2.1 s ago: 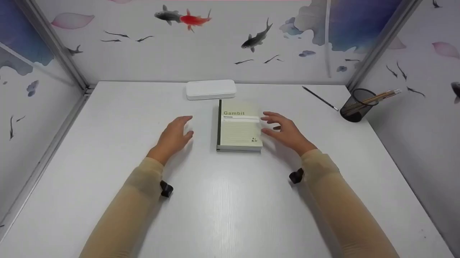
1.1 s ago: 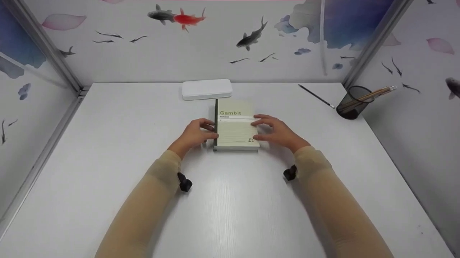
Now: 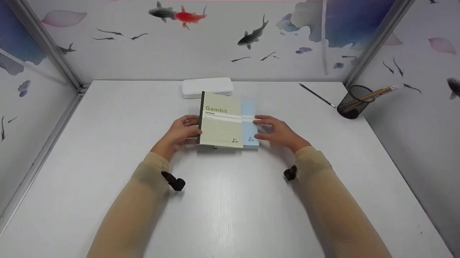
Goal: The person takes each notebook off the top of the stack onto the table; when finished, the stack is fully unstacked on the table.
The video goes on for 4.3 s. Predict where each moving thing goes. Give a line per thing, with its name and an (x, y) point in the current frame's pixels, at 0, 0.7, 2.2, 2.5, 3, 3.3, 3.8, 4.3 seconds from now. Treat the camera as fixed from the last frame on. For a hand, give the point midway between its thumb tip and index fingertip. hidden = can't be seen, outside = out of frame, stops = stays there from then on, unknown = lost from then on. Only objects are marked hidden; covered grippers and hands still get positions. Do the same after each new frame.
beige Gambit notebook: (222, 120) (180, 121) (178, 128) stops
blue Gambit notebook: (249, 123) (249, 123) (249, 123) (249, 123) (235, 122) stops
left hand: (204, 125) (165, 127) (186, 127) (211, 130) (220, 132) (220, 133) (218, 132) (217, 130)

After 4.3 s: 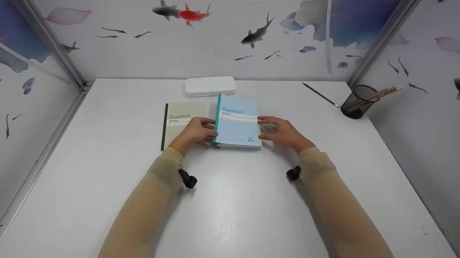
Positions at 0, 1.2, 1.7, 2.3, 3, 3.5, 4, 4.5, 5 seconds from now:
blue Gambit notebook: (237, 120) (200, 112) (164, 118) (137, 121) (137, 126) stops
left hand: (220, 129) (184, 124) (147, 129) (120, 133) (121, 137) (125, 136) (178, 127) (216, 131) (223, 134)

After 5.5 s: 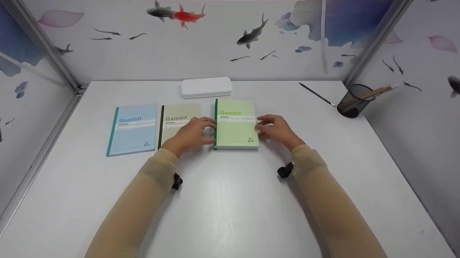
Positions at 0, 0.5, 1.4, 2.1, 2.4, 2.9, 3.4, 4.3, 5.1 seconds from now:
green Gambit notebook: (236, 123) (236, 122) (243, 125) (266, 121) (280, 120) (283, 126) stops
right hand: (259, 124) (257, 124) (265, 124) (288, 120) (302, 120) (305, 123) (299, 130) (271, 127) (257, 123)

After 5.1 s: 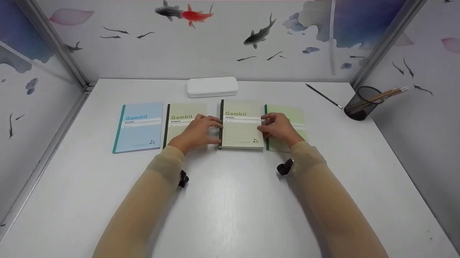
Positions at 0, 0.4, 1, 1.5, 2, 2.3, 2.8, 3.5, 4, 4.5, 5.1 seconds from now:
beige Gambit notebook: (241, 123) (243, 124) (244, 125) (253, 125) (274, 125) (295, 127) (326, 130) (334, 135) stops
right hand: (262, 124) (263, 124) (268, 125) (276, 124) (299, 125) (317, 127) (346, 130) (355, 135) (352, 138) (350, 142) (318, 132)

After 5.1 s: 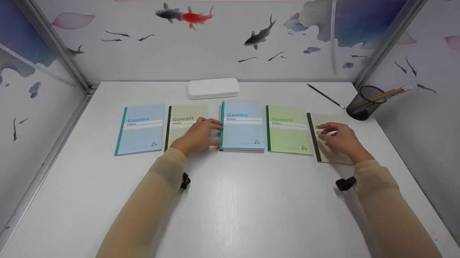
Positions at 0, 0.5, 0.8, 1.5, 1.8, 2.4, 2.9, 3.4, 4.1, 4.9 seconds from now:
blue Gambit notebook: (243, 125) (243, 125) (243, 125) (242, 125) (242, 125) (241, 125) (242, 125) (244, 126) (248, 134) (248, 159)
right hand: (320, 133) (284, 129) (272, 126) (262, 123) (262, 124) (263, 125) (265, 124) (267, 125) (273, 131) (273, 156)

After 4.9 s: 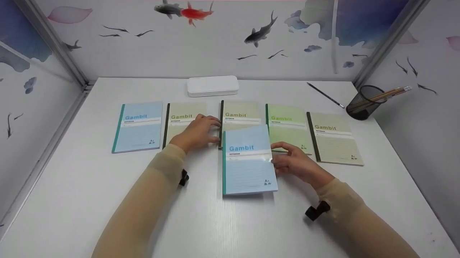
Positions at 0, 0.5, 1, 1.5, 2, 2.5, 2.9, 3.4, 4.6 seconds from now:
blue Gambit notebook: (247, 158) (248, 181) (246, 187) stops
beige Gambit notebook: (241, 120) (241, 120) (241, 120) (241, 120) (241, 120) (241, 120) (247, 124) (249, 124) (254, 126)
right hand: (273, 155) (272, 174) (273, 185) (272, 186) (268, 149) (263, 126) (261, 122) (262, 123) (271, 121)

